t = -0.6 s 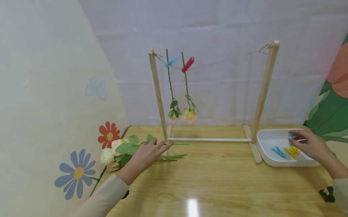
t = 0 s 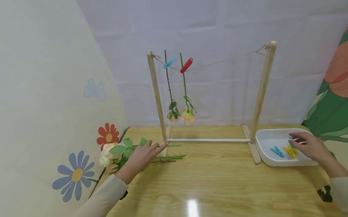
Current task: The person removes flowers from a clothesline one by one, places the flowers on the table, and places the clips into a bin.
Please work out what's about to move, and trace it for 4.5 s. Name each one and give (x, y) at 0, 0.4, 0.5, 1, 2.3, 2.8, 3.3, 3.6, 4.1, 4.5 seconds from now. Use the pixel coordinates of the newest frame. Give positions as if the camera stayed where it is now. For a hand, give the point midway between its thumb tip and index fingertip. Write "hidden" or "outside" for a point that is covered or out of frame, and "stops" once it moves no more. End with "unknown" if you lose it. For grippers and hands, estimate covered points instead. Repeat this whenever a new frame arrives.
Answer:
peach rose with broad leaves: (127, 149) (126, 151) (126, 152) (128, 155) (123, 161) stops
blue clothespin: (291, 142) (288, 142) (287, 141) (273, 143) (273, 143) (273, 143) (273, 143) (273, 143) hidden hidden
left hand: (148, 148) (145, 150) (145, 150) (148, 151) (159, 134) (163, 124) (166, 115) (166, 110) (168, 99) unknown
right hand: (275, 138) (271, 136) (271, 135) (269, 132) (258, 113) (251, 105) (241, 97) (234, 91) (224, 80) unknown

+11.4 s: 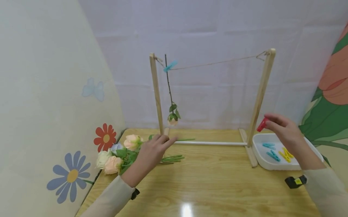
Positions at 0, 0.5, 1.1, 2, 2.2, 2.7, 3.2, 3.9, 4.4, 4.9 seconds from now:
yellow-peach rose with green stem: (151, 140) (144, 142) (137, 142) (128, 146) (128, 147) (129, 149) (130, 150) (148, 154) stops
red clothespin: (263, 124) (271, 133) (281, 136) (291, 141) (295, 142) (302, 146) (306, 147) (302, 156) stops
left hand: (160, 140) (155, 143) (148, 143) (139, 147) (139, 148) (139, 151) (139, 152) (140, 147) (144, 136) (148, 127)
right hand: (252, 119) (260, 127) (269, 131) (279, 133) (283, 134) (290, 139) (293, 141) (293, 139) (284, 132) (272, 124)

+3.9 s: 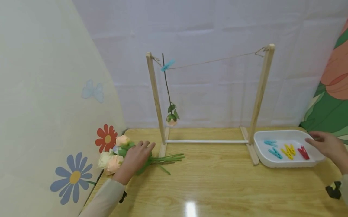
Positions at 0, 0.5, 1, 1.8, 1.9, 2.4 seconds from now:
left hand: (141, 147) (144, 136) (148, 127) (154, 113) (154, 111) unknown
right hand: (295, 136) (286, 129) (273, 121) (256, 111) (254, 109) unknown

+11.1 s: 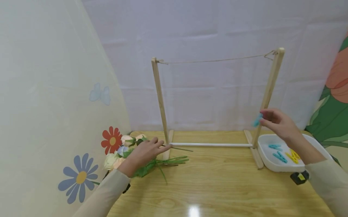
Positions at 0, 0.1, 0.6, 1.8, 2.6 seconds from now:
peach rose with dark stem: (148, 144) (147, 144) (140, 146) (136, 150) (135, 153)
blue clothespin: (258, 120) (260, 121) (274, 127) (291, 143) (284, 153)
left hand: (153, 147) (152, 147) (146, 148) (142, 150) unknown
right hand: (247, 117) (249, 118) (262, 123) (277, 137) unknown

